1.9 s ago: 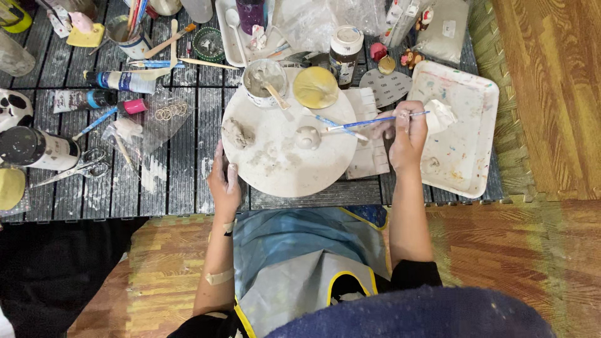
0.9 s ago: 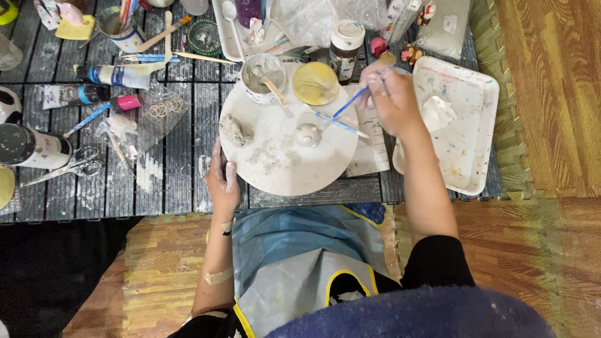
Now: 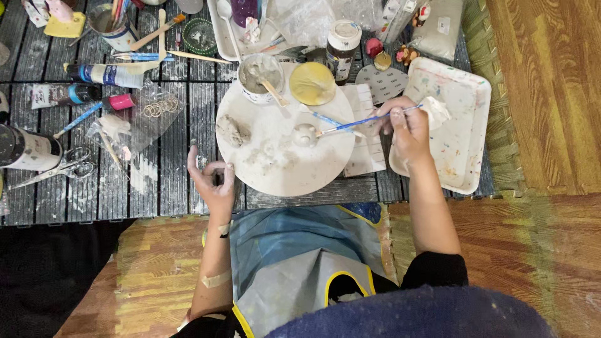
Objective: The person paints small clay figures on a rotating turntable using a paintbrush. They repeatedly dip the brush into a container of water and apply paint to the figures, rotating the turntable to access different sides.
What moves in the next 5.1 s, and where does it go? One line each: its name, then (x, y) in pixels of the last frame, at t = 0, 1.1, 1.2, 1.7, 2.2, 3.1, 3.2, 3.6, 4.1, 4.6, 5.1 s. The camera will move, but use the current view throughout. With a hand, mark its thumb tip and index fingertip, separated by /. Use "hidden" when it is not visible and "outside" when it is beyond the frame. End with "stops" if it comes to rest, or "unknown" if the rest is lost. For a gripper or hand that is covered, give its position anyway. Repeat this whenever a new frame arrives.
thin blue paintbrush: (368, 119) (367, 122) (361, 124) (368, 124) (366, 120) (363, 99) (377, 94) (367, 114) (344, 140) (350, 137) (361, 138)
left hand: (230, 164)/(193, 148) (233, 167)/(230, 166) (232, 166)/(229, 167) (211, 168)/(209, 170) (226, 167)/(220, 162) (228, 164)/(221, 154) (228, 164)/(221, 154) (232, 161)/(221, 141) (227, 165)/(215, 155) (232, 167)/(222, 154) (213, 171)/(213, 163)
right hand: (393, 108)/(383, 113) (397, 117)/(389, 118) (389, 121)/(383, 122) (388, 118)/(380, 119) (386, 115)/(377, 117) (382, 85)/(376, 91) (400, 81)/(391, 86) (386, 106)/(380, 108) (351, 147)/(354, 145) (361, 145)/(360, 142) (379, 147)/(373, 143)

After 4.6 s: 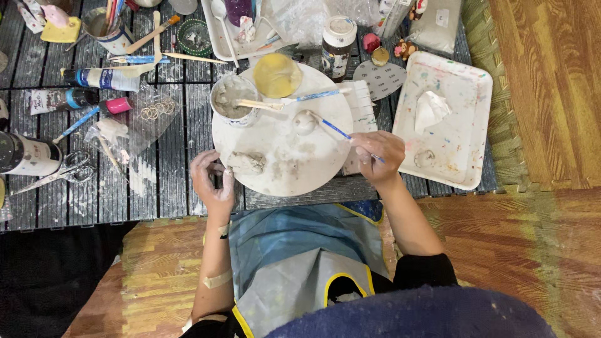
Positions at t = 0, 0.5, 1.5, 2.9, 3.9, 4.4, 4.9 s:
thin blue paintbrush: (346, 136) (357, 137) outside (294, 152) (287, 126) (301, 127) (294, 127)
round white turntable: (282, 130) (280, 128) (282, 141) (271, 132) stops
left hand: (229, 168)/(218, 155) (210, 172)/(210, 164) (241, 183)/(236, 176) (220, 169)/(208, 156) (228, 174)/(211, 162) (244, 185)/(221, 175) (247, 188)/(223, 171)
right hand: (357, 144)/(356, 141) (375, 146)/(370, 142) outside (311, 160)/(315, 156) (299, 126)/(302, 122) (312, 127)/(313, 123) (309, 124)/(305, 118)

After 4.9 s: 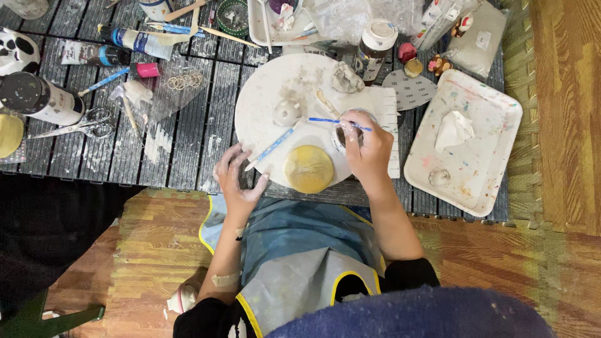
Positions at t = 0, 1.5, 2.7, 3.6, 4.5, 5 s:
thin blue paintbrush: (333, 122) (340, 149) (334, 140) (353, 148) (318, 161) (326, 162)
left hand: (268, 174)/(249, 153) (272, 163)/(260, 146) (289, 150)/(282, 106) (293, 151)/(279, 106) (289, 165)/(261, 119) (289, 166)/(262, 126)
right hand: (348, 122)/(347, 116) (358, 150)/(352, 147) (350, 140)/(344, 135) (374, 150)/(368, 145) (328, 164)/(327, 163) (343, 164)/(339, 163)

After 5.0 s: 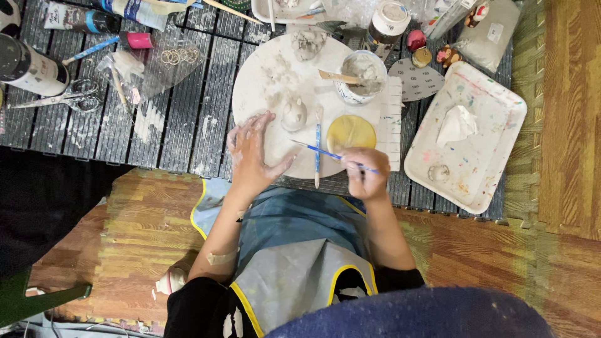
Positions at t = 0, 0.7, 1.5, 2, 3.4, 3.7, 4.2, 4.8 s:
thin blue paintbrush: (333, 156) (357, 137) (330, 143) (336, 146) (363, 151) (376, 129) (358, 126) (362, 137)
left hand: (294, 157)/(269, 115) (261, 149)/(250, 125) (269, 157)/(253, 134) (273, 160)/(255, 137) (255, 167)/(244, 161) (246, 151)/(233, 142) (264, 157)/(256, 146) (272, 161)/(263, 149)
right hand: (351, 159)/(347, 158) (372, 144)/(367, 140) (344, 156)/(336, 152) (351, 155)/(343, 153) (377, 157)/(369, 151) (396, 139)/(394, 132) (368, 135)/(365, 129) (372, 142)/(372, 142)

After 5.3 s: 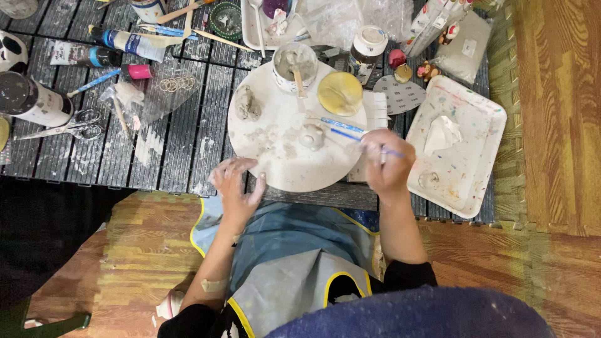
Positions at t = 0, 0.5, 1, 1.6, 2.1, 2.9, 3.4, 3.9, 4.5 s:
thin blue paintbrush: (362, 142) (362, 127) (360, 126) (362, 123) (348, 114) (328, 113) (321, 108) (328, 110) (320, 111)
left hand: (263, 175)/(255, 164) (278, 171)/(271, 154) (276, 172)/(271, 156) (277, 173)/(272, 156) (297, 152)/(292, 126) (300, 153)/(293, 119) stops
right hand: (372, 140)/(367, 141) (382, 122)/(375, 125) (377, 120)/(368, 124) (377, 115)/(369, 121) (344, 146)/(349, 144) (312, 147)/(326, 137) (308, 149)/(322, 136) (312, 152)/(329, 141) (310, 155)/(324, 142)

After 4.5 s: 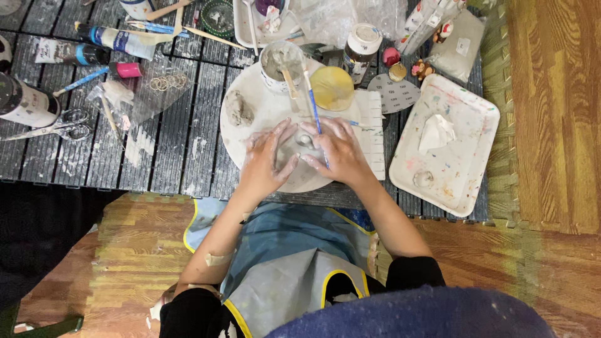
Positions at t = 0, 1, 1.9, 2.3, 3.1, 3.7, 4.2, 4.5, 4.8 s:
thin blue paintbrush: (315, 111) (338, 112) (335, 125) (338, 136) (337, 132) (348, 121) (314, 112) (317, 110) (312, 118)
left hand: (297, 158)/(287, 120) (269, 158)/(264, 137) (257, 158)/(251, 140) (270, 170)/(268, 157) (286, 178)/(281, 154) (309, 166)/(289, 125) (303, 165)/(289, 127) (303, 165)/(286, 125) (300, 162)/(281, 121)
right hand: (305, 155)/(319, 143) (324, 148)/(337, 146) (314, 151)/(333, 151) (312, 159)/(328, 157) (310, 156)/(326, 151) (320, 143)/(333, 145) (306, 145)/(311, 143) stops

